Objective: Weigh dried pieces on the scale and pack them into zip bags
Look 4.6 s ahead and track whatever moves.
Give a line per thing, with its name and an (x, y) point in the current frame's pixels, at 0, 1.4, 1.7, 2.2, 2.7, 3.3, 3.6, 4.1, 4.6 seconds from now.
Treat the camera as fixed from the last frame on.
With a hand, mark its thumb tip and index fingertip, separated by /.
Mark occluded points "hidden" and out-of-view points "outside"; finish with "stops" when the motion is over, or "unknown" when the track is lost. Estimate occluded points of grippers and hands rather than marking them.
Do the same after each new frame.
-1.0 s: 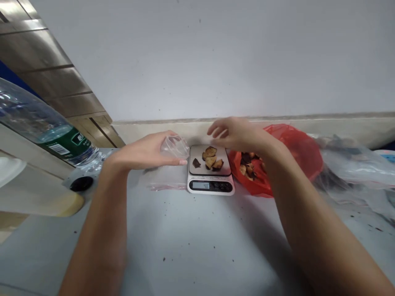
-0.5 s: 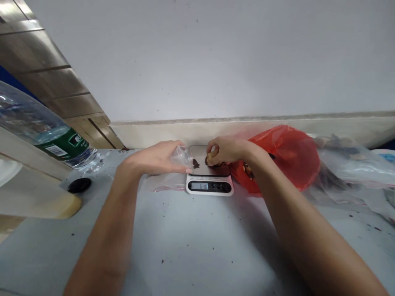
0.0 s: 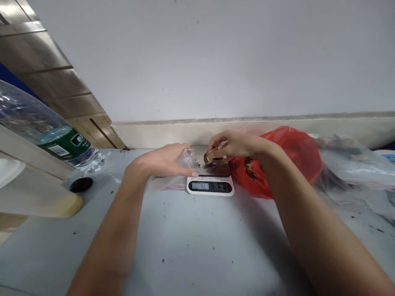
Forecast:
clear zip bag: (183, 162) (183, 158) (191, 156) (211, 151) (214, 160) (212, 159) (212, 158) (210, 157) (204, 153)
portion of dried brown pieces: (209, 157) hidden (199, 168) (216, 168) (219, 174) (216, 174) (215, 172) (212, 171) (202, 168)
left hand: (201, 175)/(191, 158) (200, 158)/(198, 133) (201, 135)/(199, 127) (200, 128)/(194, 137) (208, 136)/(206, 147) (205, 136)/(204, 145) (205, 135)/(203, 145) (199, 135)/(195, 143) (191, 132)/(187, 140)
right hand: (209, 158)/(209, 159) (213, 141)/(194, 141) (215, 139)/(217, 138) (217, 134)/(236, 130) (209, 138)/(211, 143) (207, 140)/(215, 145) (206, 139)/(216, 143) (215, 136)/(224, 143) (219, 134)/(228, 140)

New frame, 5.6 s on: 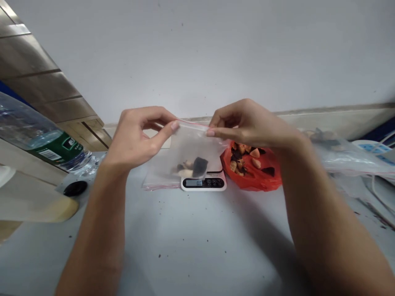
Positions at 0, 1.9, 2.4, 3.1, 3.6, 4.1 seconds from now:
clear zip bag: (192, 151) (339, 148) stops
portion of dried brown pieces: (191, 169) (322, 131) stops
right hand: (194, 138)/(213, 139) (235, 178)/(223, 158) (233, 174)/(228, 166) (245, 166)/(232, 166) (239, 172)/(226, 171) (236, 166)/(230, 167)

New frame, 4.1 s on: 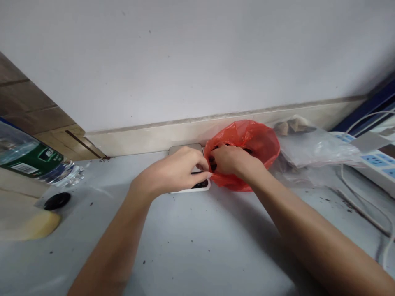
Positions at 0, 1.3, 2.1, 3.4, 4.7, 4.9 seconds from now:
portion of dried brown pieces: hidden (222, 157) (222, 147) (182, 162) stops
left hand: (210, 178)/(208, 186) (207, 177)/(208, 184) (177, 175)/(180, 167) (159, 173)/(163, 164) (142, 184)/(148, 185) (141, 182)/(148, 184)
right hand: (218, 166)/(214, 166) (229, 165)/(221, 173) (222, 152)/(214, 154) (192, 165)/(184, 147) (214, 170)/(226, 169) (228, 162)/(231, 163)

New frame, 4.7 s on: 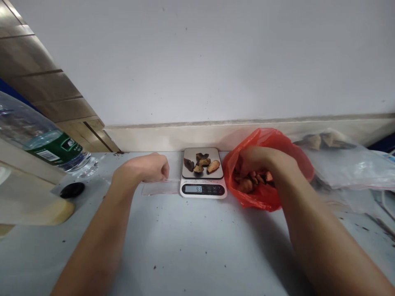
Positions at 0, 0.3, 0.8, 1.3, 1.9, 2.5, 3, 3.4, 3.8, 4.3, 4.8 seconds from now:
clear zip bag: (162, 183) (162, 183) (162, 183) (162, 183) (160, 181) (177, 150) (169, 150) (167, 162) (172, 166) (175, 168) (174, 159)
portion of dried brown pieces: (202, 164) (202, 164) (202, 164) (202, 164) (202, 164) (202, 164) (202, 164) (200, 165) (202, 159) (206, 157) (184, 142)
left hand: (157, 183)/(162, 184) (156, 180)/(162, 184) (154, 180)/(162, 184) (156, 181)/(164, 184) (150, 176)/(160, 180) (174, 142)/(171, 127) (177, 167)/(178, 137) (171, 177)/(172, 149) (176, 182)/(181, 158) (183, 184)/(186, 159) (196, 171)/(193, 141)
right hand: (232, 177)/(247, 178) (250, 170)/(254, 172) (222, 159)/(211, 160) unknown

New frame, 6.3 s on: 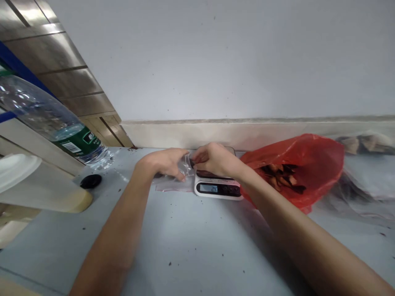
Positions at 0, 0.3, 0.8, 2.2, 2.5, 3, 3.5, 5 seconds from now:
clear zip bag: (179, 168) (174, 158) (217, 160) (233, 169) (228, 163) (227, 166) (340, 134) outside
portion of dried brown pieces: (160, 175) (168, 167) (218, 175) (233, 180) (222, 174) (216, 175) (268, 148) (372, 145)
left hand: (185, 181)/(190, 165) (182, 163)/(188, 135) (204, 148)/(203, 135) (217, 146)/(212, 160) (201, 141)/(202, 151) (197, 138)/(197, 149) (345, 95)/(382, 87) (227, 150)/(219, 146)
right hand: (196, 168)/(192, 168) (202, 154)/(188, 150) (218, 142)/(243, 140) (219, 145)/(234, 157) (238, 137)/(250, 145) (249, 141)/(262, 146) (291, 128)/(264, 133) (258, 181)/(248, 169)

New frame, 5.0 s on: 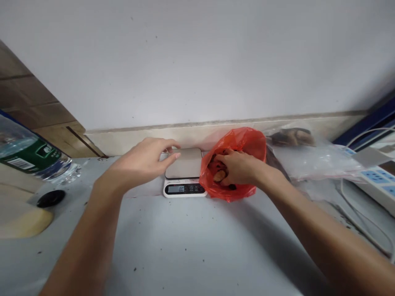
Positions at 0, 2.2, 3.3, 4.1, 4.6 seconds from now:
portion of dried brown pieces: (220, 173) (193, 147) (181, 164) stops
left hand: (181, 154)/(181, 150) (164, 175)/(169, 162) (161, 177)/(163, 168) (143, 202)/(147, 191) (152, 183)/(157, 179)
right hand: (219, 178)/(213, 168) (193, 159)/(185, 158) (189, 170)/(173, 156) (215, 165)/(212, 170) unknown

